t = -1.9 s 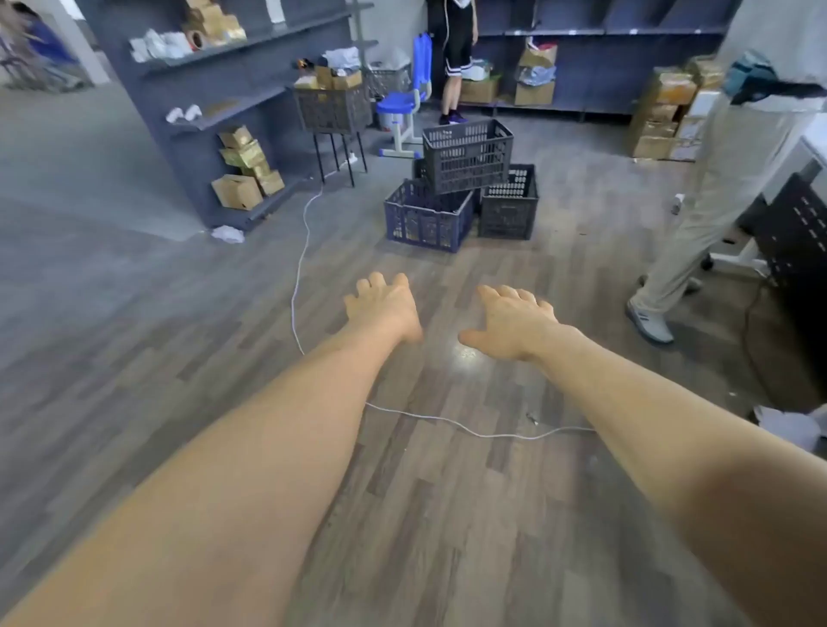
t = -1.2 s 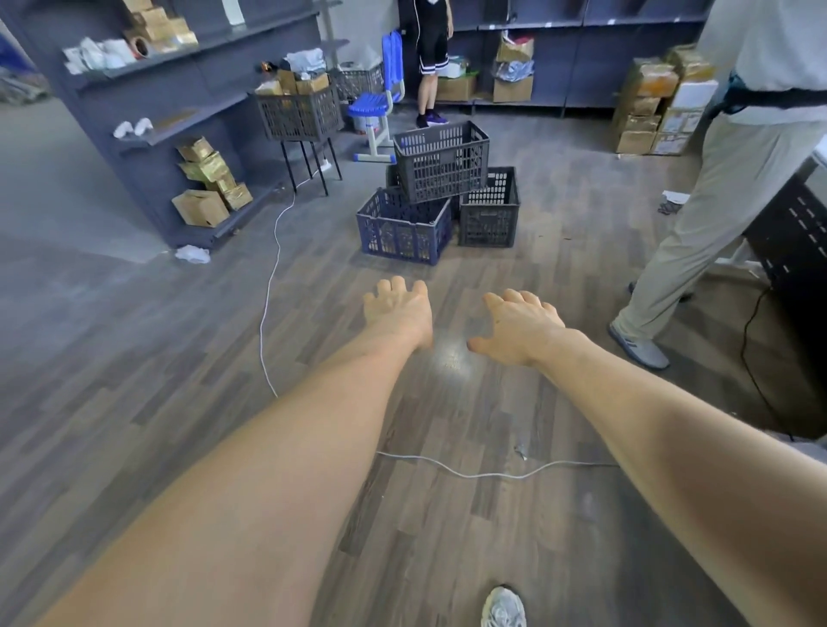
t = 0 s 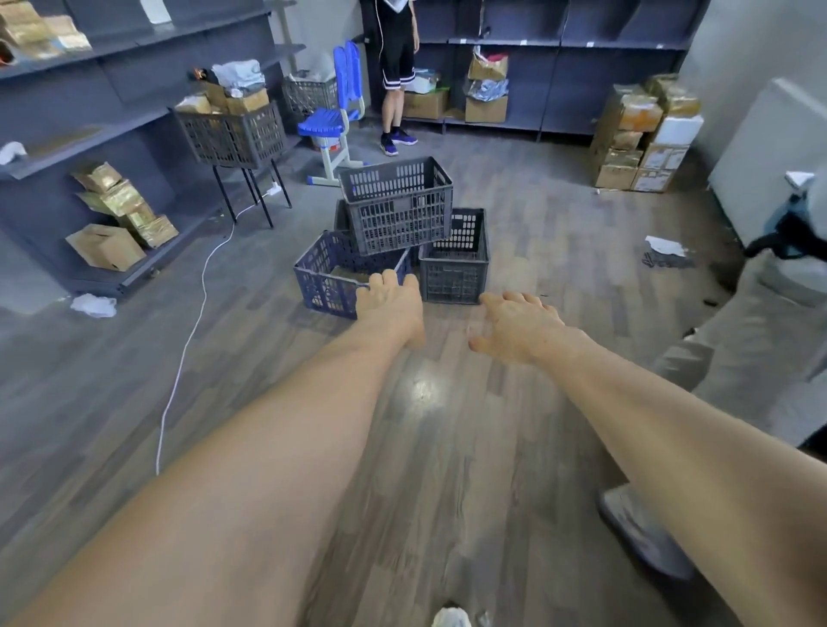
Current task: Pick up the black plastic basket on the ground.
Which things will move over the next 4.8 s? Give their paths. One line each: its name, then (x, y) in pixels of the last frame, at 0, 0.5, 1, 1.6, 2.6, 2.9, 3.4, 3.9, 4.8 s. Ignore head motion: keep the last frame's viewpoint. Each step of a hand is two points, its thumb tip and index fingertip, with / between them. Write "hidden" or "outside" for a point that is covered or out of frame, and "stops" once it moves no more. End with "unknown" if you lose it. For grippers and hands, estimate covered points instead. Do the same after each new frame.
left hand: (414, 335)/(405, 284) (405, 251)/(395, 211) (417, 188)/(406, 159) (416, 151)/(405, 130) (413, 120)/(402, 110) (426, 116)/(412, 109) (416, 128)/(402, 123) (381, 150)/(368, 145) (390, 176)/(374, 177)
right hand: (470, 341)/(484, 299) (445, 243)/(455, 218) (445, 176)/(452, 159) (435, 139)/(440, 126) (427, 109)/(427, 102) (439, 104)/(435, 98) (440, 116)/(436, 113) (414, 139)/(415, 137) (413, 161)/(410, 156)

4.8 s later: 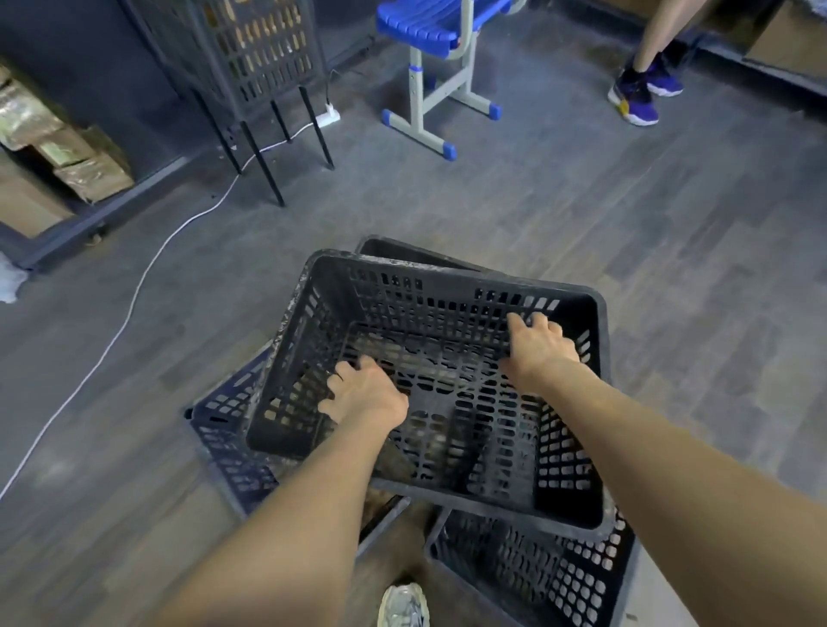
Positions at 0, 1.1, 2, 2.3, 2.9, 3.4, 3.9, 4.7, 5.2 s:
black plastic basket: (439, 388) (439, 388) (439, 388) (447, 387) (457, 386) (475, 412) outside outside outside
left hand: (402, 396)/(362, 364) (432, 435)/(380, 468) (439, 475)/(387, 502) (436, 490)/(379, 504) (437, 491)/(382, 502) (484, 597)/outside outside unknown
right hand: (509, 359)/(513, 318) (489, 331)/(459, 292) (490, 295)/(454, 285) (485, 289)/(460, 286) (496, 282)/(468, 283) (518, 266)/(490, 267) (509, 448)/(460, 429) outside outside

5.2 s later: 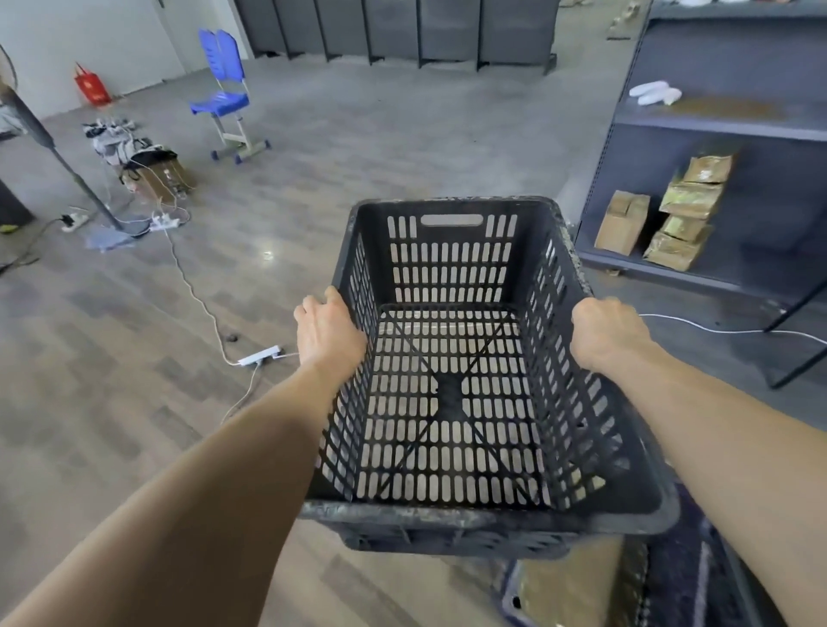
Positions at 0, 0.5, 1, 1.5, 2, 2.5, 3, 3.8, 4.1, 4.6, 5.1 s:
black plastic basket: (459, 368) (427, 259) (433, 197) (457, 151) (459, 127) (475, 129) (493, 147) (499, 198) stops
left hand: (337, 329)/(328, 300) (346, 222)/(340, 202) (371, 162)/(368, 149) (406, 127)/(403, 116) (419, 104)/(420, 97) (442, 109)/(443, 101) (464, 132)/(466, 122) (475, 183)/(477, 173) (475, 188)/(476, 179) stops
right hand: (597, 340)/(590, 334) (530, 240)/(527, 238) (513, 179)/(513, 178) (522, 133)/(522, 134) (513, 115)/(515, 116) (519, 121)/(524, 120) (531, 144)/(535, 143) (532, 199)/(536, 197) stops

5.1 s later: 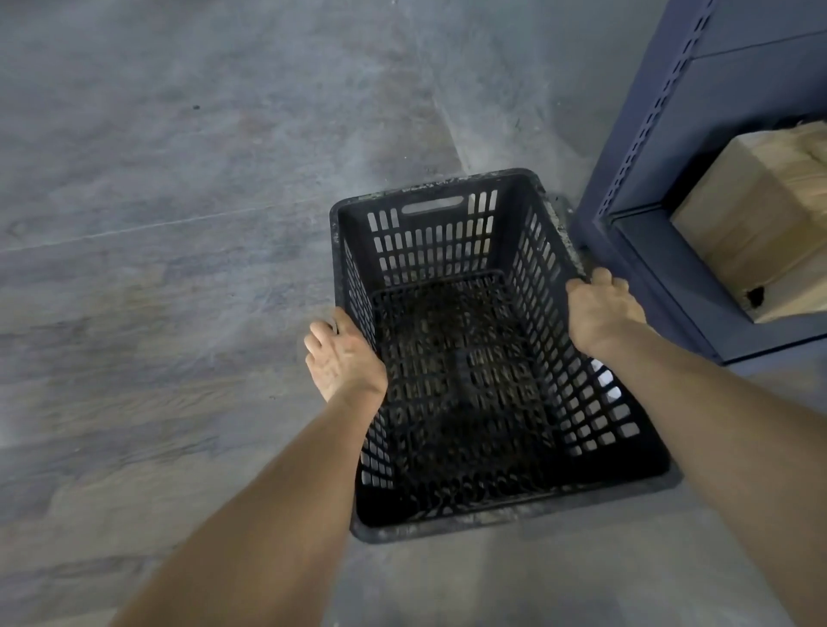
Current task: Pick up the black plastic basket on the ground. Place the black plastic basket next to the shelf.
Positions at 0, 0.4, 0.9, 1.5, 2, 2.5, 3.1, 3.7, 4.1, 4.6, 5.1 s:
black plastic basket: (465, 359) (455, 331) stops
left hand: (355, 363)/(337, 315) (412, 370)/(399, 315) unknown
right hand: (589, 326)/(579, 294) (630, 342)/(607, 301) unknown

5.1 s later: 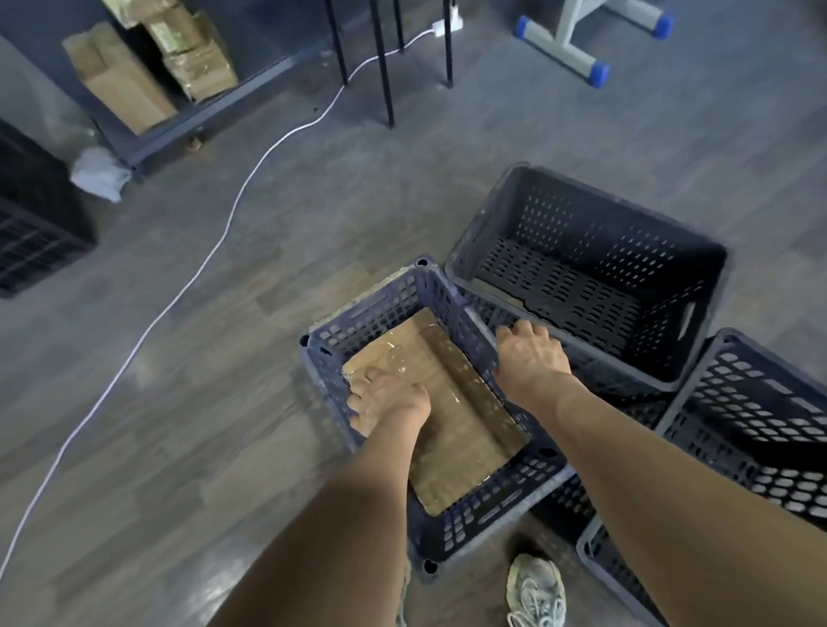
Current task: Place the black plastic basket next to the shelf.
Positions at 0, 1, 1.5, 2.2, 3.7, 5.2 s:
blue plastic basket lined with cardboard: (433, 411) (437, 414) (438, 414) (420, 421) outside outside
left hand: (413, 381)/(366, 374) (370, 423)/(339, 433) (366, 434)/(331, 429) (317, 432)/(294, 422) outside outside
right hand: (504, 356)/(505, 331) (506, 370)/(507, 341) (499, 369)/(505, 337) (488, 363)/(488, 340) outside outside

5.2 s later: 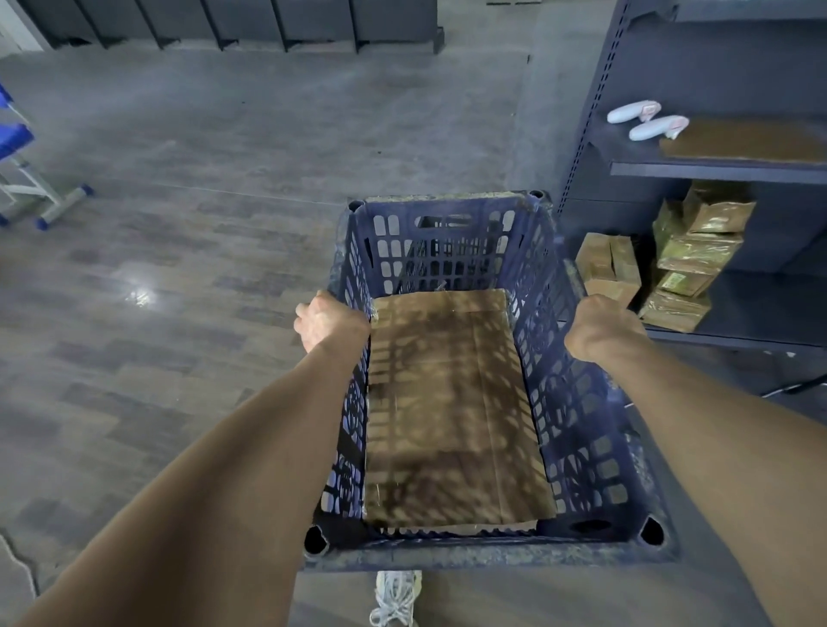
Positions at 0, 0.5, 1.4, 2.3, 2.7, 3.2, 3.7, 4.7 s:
blue plastic basket lined with cardboard: (455, 392) (422, 283) (451, 210) (453, 207) (450, 211) (451, 216) (450, 219) (452, 211)
left hand: (342, 323)/(331, 302) (343, 226)/(338, 211) (393, 173)/(390, 168) (403, 184)/(408, 181) (403, 189)/(409, 187) (404, 196)/(409, 193) (402, 198)/(407, 196) (406, 189)/(408, 187)
right hand: (592, 342)/(587, 329) (529, 256)/(533, 251) (524, 195)/(527, 193) (509, 200)/(518, 196) (506, 206)/(514, 202) (505, 210)/(512, 206) (505, 213)/(511, 210) (506, 206)/(513, 203)

